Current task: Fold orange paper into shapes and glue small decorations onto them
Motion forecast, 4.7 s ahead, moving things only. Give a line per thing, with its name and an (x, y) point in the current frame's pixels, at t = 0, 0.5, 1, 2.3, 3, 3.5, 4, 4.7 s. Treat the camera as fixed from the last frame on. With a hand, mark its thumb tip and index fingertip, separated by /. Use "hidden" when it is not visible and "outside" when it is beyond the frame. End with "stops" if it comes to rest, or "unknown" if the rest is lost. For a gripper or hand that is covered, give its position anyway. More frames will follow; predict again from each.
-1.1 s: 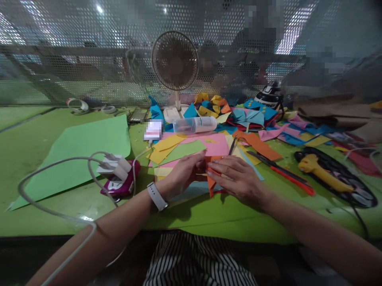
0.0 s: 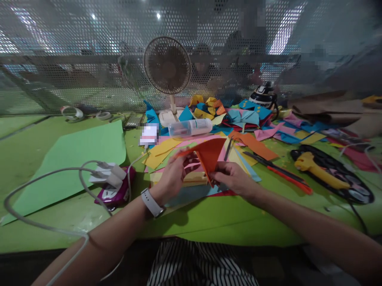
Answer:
folded orange paper: (209, 156) (207, 153) (211, 161) (208, 162) (210, 163) (209, 161) (209, 161) (214, 167)
left hand: (194, 153)/(196, 152) (201, 159)/(203, 153) (203, 160)/(204, 153) (203, 159)/(195, 142) (206, 162)/(202, 150) (207, 163)/(201, 149) (205, 163)/(201, 148) (212, 168)/(204, 151)
right hand: (209, 176)/(207, 177) (206, 178)/(208, 183) (208, 177)/(205, 178) (211, 174)/(206, 178) (206, 174)/(210, 183) (207, 175)/(211, 181) (207, 174)/(210, 181) (217, 162)/(213, 155)

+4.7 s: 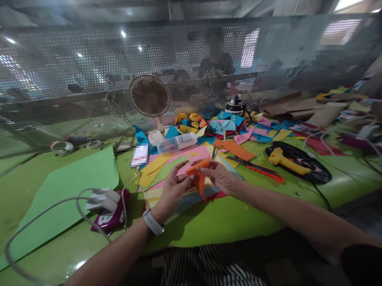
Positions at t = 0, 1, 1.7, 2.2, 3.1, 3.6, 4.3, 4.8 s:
folded orange paper: (199, 176) (204, 184) (200, 180) (199, 186) (201, 186) (204, 188) (202, 192) (202, 193)
left hand: (196, 177)/(190, 163) (200, 178)/(199, 178) (194, 175)/(195, 176) (195, 176)/(196, 178) (195, 177)/(195, 181) (199, 179)/(198, 183) (201, 179)/(199, 185) (199, 180)/(198, 188)
right hand: (199, 171)/(197, 165) (200, 167)/(199, 168) (209, 160)/(198, 159) (205, 169)/(199, 163) (201, 170)/(196, 172) (200, 171)/(198, 174) (199, 172)/(198, 176) (200, 171)/(203, 178)

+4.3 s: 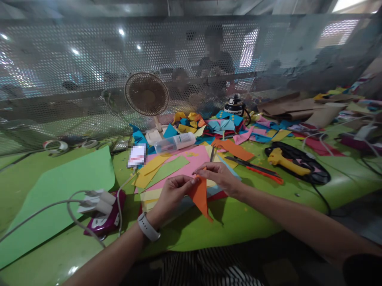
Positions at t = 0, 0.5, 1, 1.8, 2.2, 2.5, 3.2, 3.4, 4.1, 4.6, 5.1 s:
folded orange paper: (200, 195) (200, 195) (202, 192) (199, 198) (207, 182) (204, 181) (189, 169) (182, 163) (183, 164) (187, 168) (188, 171)
left hand: (199, 181)/(198, 187) (198, 182)/(196, 190) (197, 182)/(197, 186) (198, 181)/(198, 188) (190, 178)/(194, 179) (195, 184)/(196, 169) (186, 172)/(183, 174) (178, 167)/(178, 169) (178, 168)/(177, 171) (182, 170)/(180, 169) (182, 172)/(182, 171)
right hand: (197, 173)/(196, 177) (198, 172)/(201, 179) (196, 177)/(197, 179) (196, 175)/(202, 180) (206, 160)/(212, 166) (203, 163)/(207, 166) (207, 151)/(207, 161) (222, 142)/(221, 145) (236, 150)/(235, 148) (245, 146)/(249, 149) (246, 157)/(247, 154)

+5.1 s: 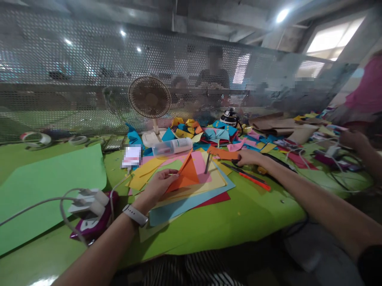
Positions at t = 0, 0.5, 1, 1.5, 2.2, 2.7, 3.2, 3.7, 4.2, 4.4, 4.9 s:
folded orange paper: (187, 174) (189, 177) (189, 175) (192, 177) stops
black-handled scissors: (233, 164) (238, 162) (221, 186) (214, 183) stops
left hand: (182, 175)/(181, 174) (182, 177)/(182, 176) (183, 177)/(184, 177) (186, 178)/(186, 178) stops
right hand: (240, 165)/(240, 163) (247, 166)/(247, 165) (231, 194)/(238, 202) (222, 197)/(232, 206) (220, 196)/(229, 205) (221, 197)/(230, 206) (220, 197)/(229, 206) (220, 197)/(229, 206) stops

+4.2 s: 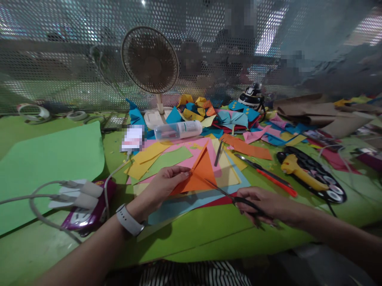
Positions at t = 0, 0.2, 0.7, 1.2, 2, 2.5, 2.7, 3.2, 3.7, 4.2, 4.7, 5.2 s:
folded orange paper: (201, 173) (200, 173) (200, 173) (201, 173) (203, 176) (205, 177) (205, 178) (206, 177) (206, 179) (206, 179) (199, 171) (195, 167)
black-handled scissors: (230, 197) (231, 197) (232, 198) (233, 198) (229, 199) (226, 197) (226, 197) (225, 197) (225, 197) (225, 198) (233, 202) (244, 154)
right hand: (233, 203)/(243, 211) (233, 203)/(243, 210) (232, 204)/(244, 208) (234, 209)/(245, 209) (231, 207)/(240, 210) (226, 208)/(235, 209) (226, 206)/(236, 209) (225, 207)/(234, 210) (224, 209)/(234, 210) (226, 209)/(236, 210) (235, 206)/(242, 211) (244, 153)/(250, 158)

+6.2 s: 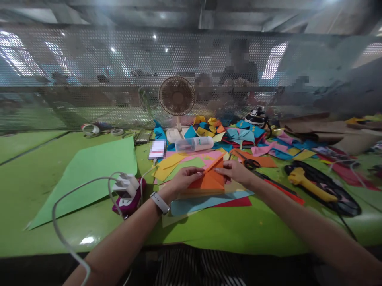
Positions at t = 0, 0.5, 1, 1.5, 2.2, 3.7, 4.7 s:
folded orange paper: (211, 176) (209, 174) (206, 179) (205, 190) (206, 189) stops
left hand: (205, 174)/(206, 172) (197, 166)/(197, 164) (195, 173)/(197, 171) (195, 185)/(202, 184) (199, 192)/(201, 190) (197, 193)/(202, 191) (196, 194)/(201, 192)
right hand: (214, 170)/(219, 175) (225, 162)/(227, 162) (217, 185)/(213, 185) (215, 190)/(213, 191) (212, 182)/(211, 183) (215, 189)/(211, 188) (210, 181)/(210, 182)

